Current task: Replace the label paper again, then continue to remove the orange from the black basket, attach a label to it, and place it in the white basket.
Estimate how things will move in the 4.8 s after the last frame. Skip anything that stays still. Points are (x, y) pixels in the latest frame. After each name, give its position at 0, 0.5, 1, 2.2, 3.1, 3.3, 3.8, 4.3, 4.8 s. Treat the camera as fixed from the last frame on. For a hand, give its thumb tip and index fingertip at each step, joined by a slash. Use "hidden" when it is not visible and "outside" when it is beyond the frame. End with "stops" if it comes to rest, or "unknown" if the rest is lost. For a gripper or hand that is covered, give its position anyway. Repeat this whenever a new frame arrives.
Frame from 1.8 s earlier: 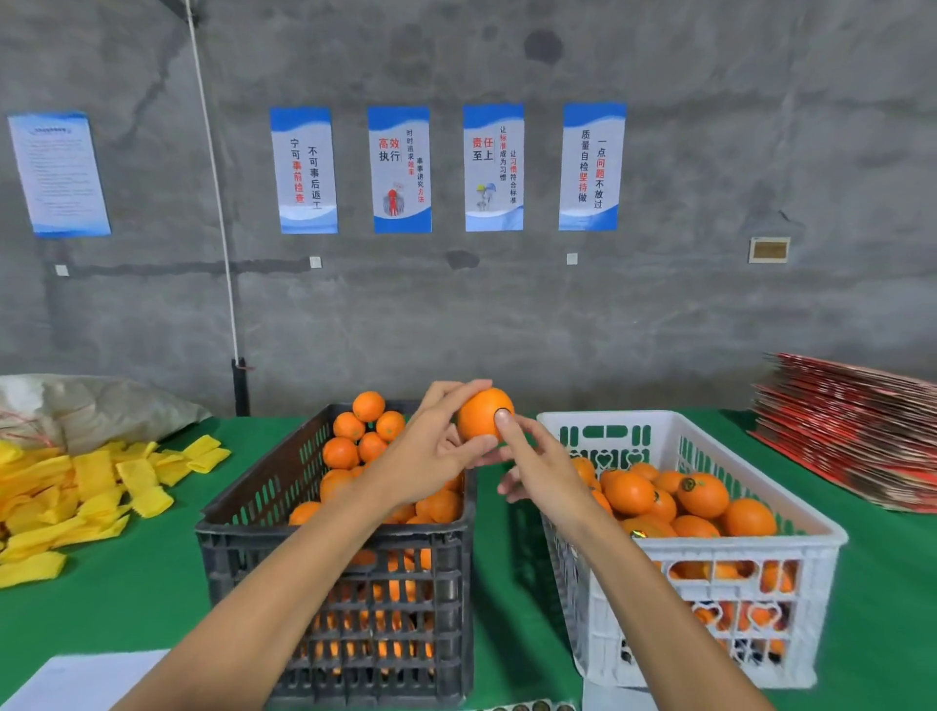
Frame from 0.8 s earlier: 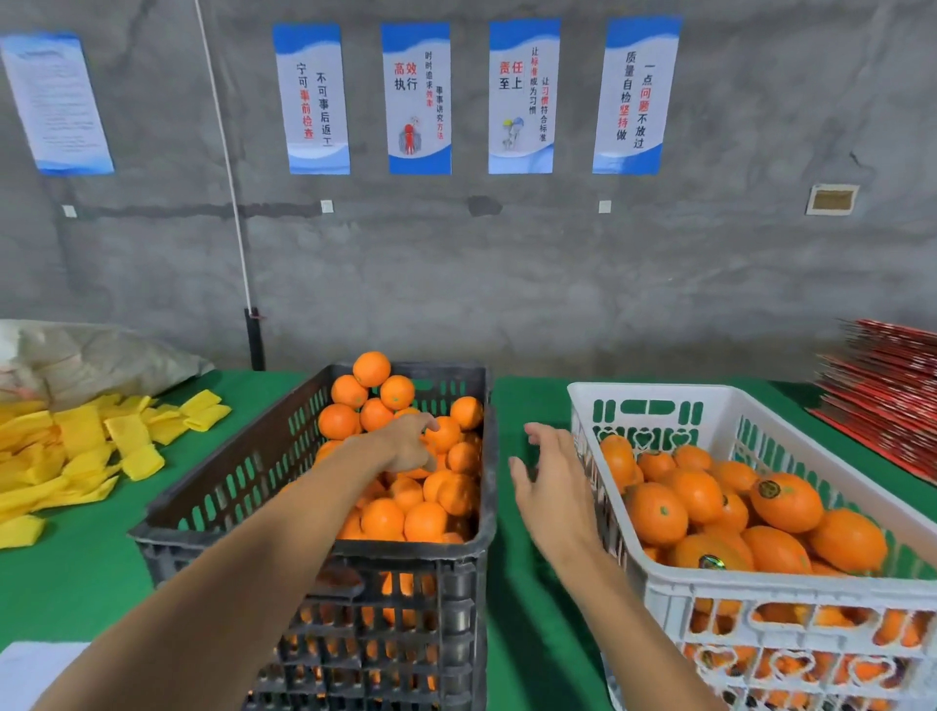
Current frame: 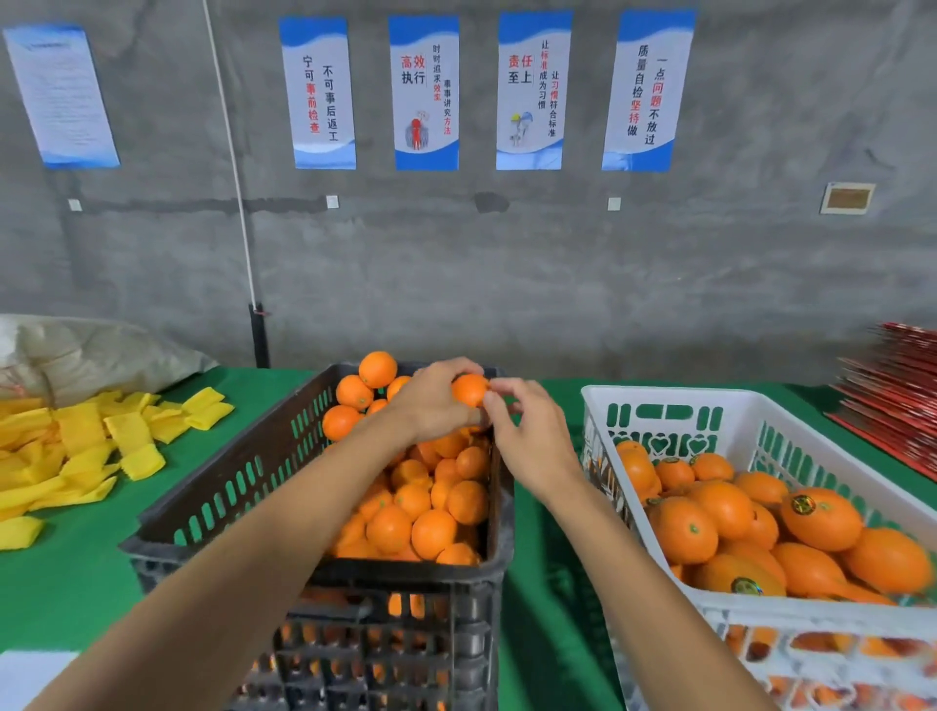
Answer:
orange: (468, 391) (581, 533) outside (550, 707) (892, 584) stops
orange: hidden hidden hidden hidden hidden hidden hidden (455, 389) (591, 679)
left hand: (484, 417)/(481, 374) (609, 607)/(599, 511) outside outside/(549, 686) (568, 433)/(607, 352) (438, 444)/(453, 372) (299, 522)/(308, 479) (452, 426)/(458, 355) outside/(581, 623)
right hand: (488, 395)/(486, 384) (627, 592)/(635, 543) outside outside/(597, 703) (596, 422)/(586, 382) (441, 436)/(436, 396) (406, 506)/(405, 482) (458, 390)/(474, 353) (582, 698)/(593, 630)

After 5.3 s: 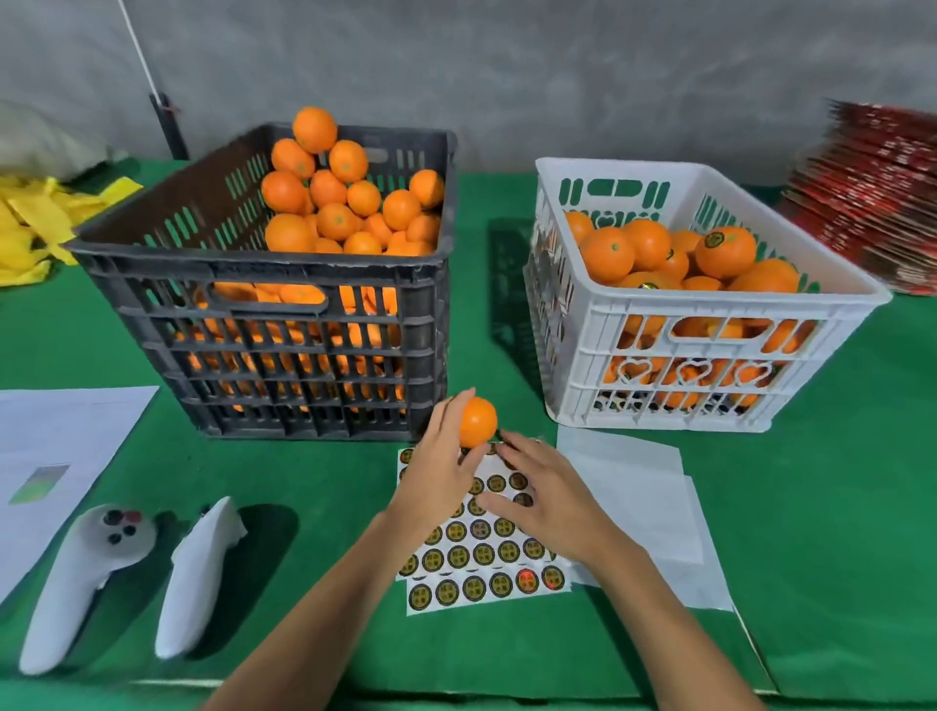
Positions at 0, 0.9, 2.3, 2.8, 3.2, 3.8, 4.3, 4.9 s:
orange: (476, 422) (471, 422) (468, 420) (492, 372) (616, 228) hidden hidden hidden
left hand: (486, 444)/(474, 391) (488, 443)/(469, 390) (488, 443)/(466, 390) (520, 400)/(490, 336) (639, 264)/(622, 180) (518, 141)/(520, 123) (311, 281)/(297, 259) (297, 262)/(296, 245)
right hand: (479, 493)/(493, 433) (494, 489)/(490, 468) (501, 482)/(496, 471) (518, 365)/(514, 343) (646, 213)/(628, 190) (583, 122)/(583, 108) (323, 198)/(318, 164) (315, 211)/(327, 202)

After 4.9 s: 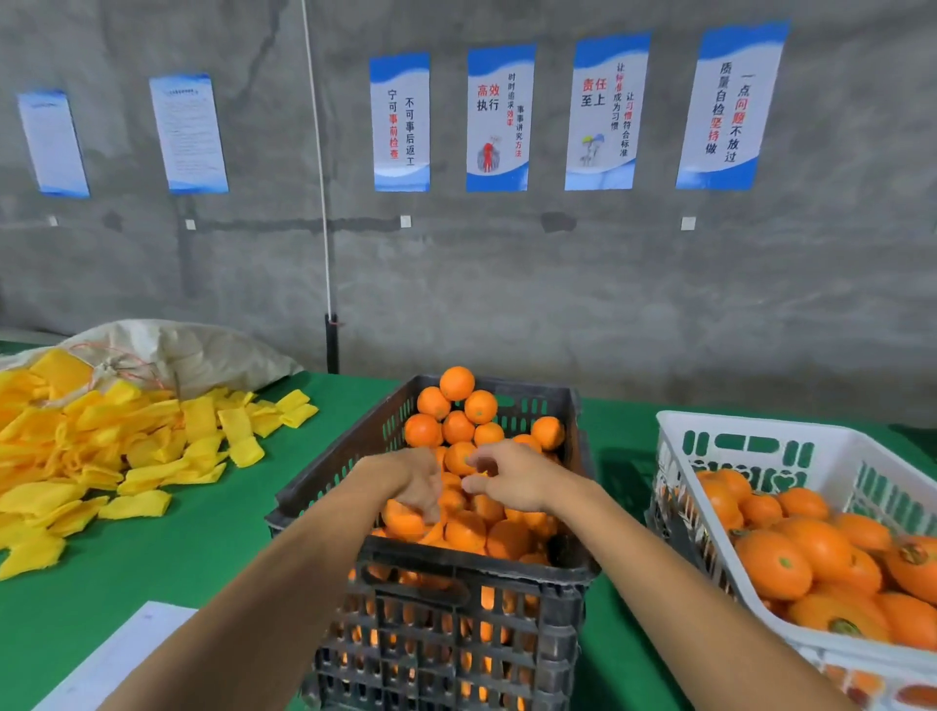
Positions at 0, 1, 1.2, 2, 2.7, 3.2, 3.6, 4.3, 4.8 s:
orange: (408, 516) (626, 681) outside outside (713, 551) (749, 525) (778, 506) stops
orange: hidden hidden hidden hidden hidden hidden hidden (451, 444) (678, 524)
left hand: (435, 522)/(435, 499) outside/(636, 656) outside outside (748, 596)/(753, 521) (688, 450)/(671, 411) (457, 518)/(448, 498) (473, 475)/(467, 436) (702, 569)/(674, 473)
right hand: (461, 481)/(470, 465) outside/(665, 681) outside outside (730, 593)/(778, 527) (747, 442)/(764, 416) (488, 462)/(489, 433) (475, 443)/(478, 420) (715, 540)/(719, 494)

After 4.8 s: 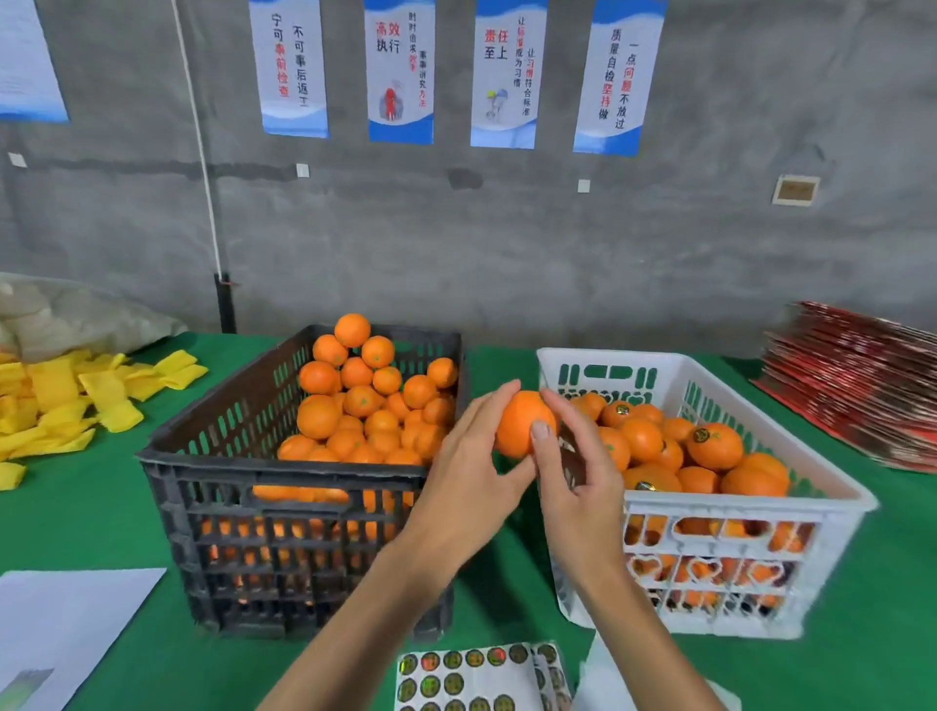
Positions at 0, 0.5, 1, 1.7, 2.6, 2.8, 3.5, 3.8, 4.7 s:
orange: (524, 424) (500, 626) (489, 629) (501, 600) (715, 475) stops
left hand: (538, 453)/(519, 381) (522, 651)/(507, 588) (501, 646)/(478, 589) (518, 622)/(499, 561) (507, 401)/(506, 348) (374, 430)/(366, 406) (271, 471)/(265, 465) (282, 479)/(287, 460) (517, 641)/(496, 573)
right hand: (542, 427)/(548, 393) (534, 626)/(524, 594) (510, 691)/(510, 669) (528, 593)/(514, 573) (514, 400)/(515, 363) (412, 407)/(407, 375) (351, 436)/(353, 426) (355, 420)/(352, 406) (529, 618)/(517, 598)

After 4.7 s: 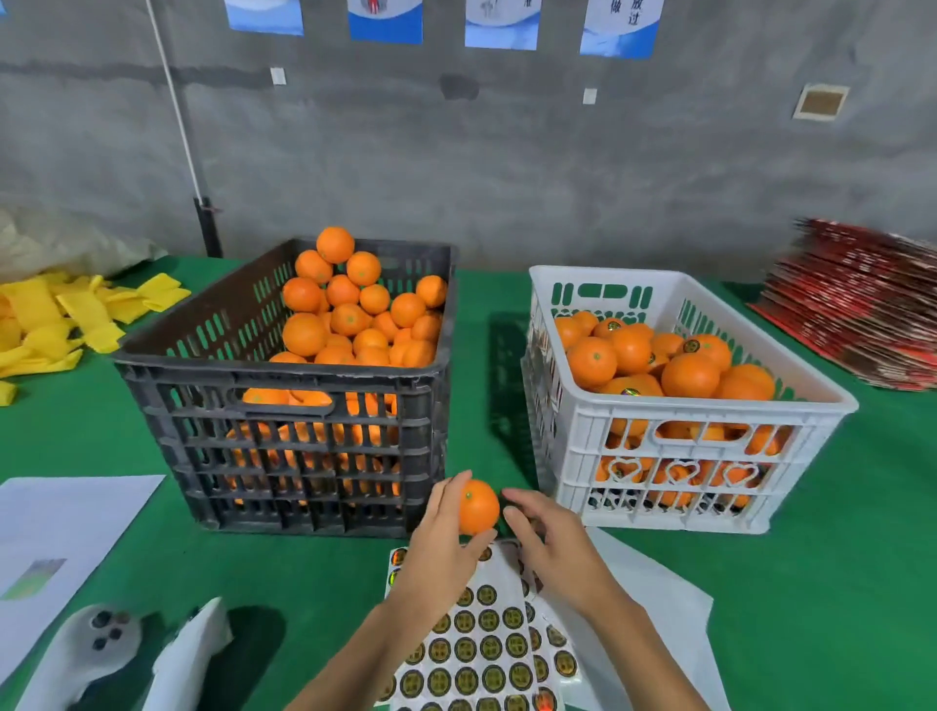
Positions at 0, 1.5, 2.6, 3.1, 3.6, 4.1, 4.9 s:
orange: (476, 507) (551, 383) hidden hidden (680, 377) stops
orange: hidden hidden hidden hidden hidden (434, 271) (456, 536)
left hand: (495, 529)/(476, 471) (552, 395)/(543, 343) unknown
right hand: (506, 508)/(496, 493) (533, 390)/(577, 359) (325, 322)/(336, 320) (321, 328)/(332, 342) (339, 309)/(344, 325) (425, 247)/(429, 211) (494, 555)/(483, 540)

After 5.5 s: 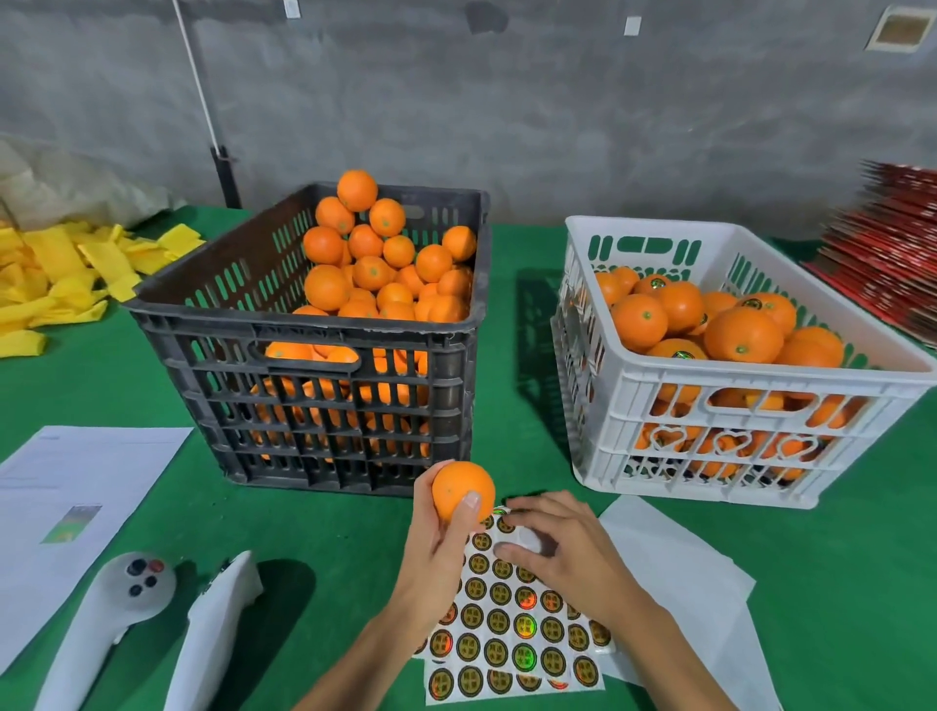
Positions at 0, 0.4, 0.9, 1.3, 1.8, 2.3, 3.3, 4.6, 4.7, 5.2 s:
orange: (463, 493) (457, 495) (490, 462) (615, 322) (699, 294) stops
orange: hidden hidden hidden hidden hidden hidden (375, 206) (473, 495) stops
left hand: (474, 494)/(458, 465) (461, 489)/(454, 470) (503, 460)/(489, 430) (660, 283)/(636, 279) (503, 212)/(514, 209) (370, 347)/(370, 326) (399, 230)/(389, 206) (495, 508)/(463, 459) (491, 505)/(460, 460) (498, 510)/(465, 461)
right hand: (498, 549)/(498, 510) (492, 533)/(491, 511) (530, 443)/(513, 442) (609, 342)/(653, 275) (547, 239)/(554, 201) (365, 258)/(370, 241) (411, 199)/(414, 179) (517, 533)/(526, 493) (519, 527)/(522, 493) (548, 482)/(534, 485)

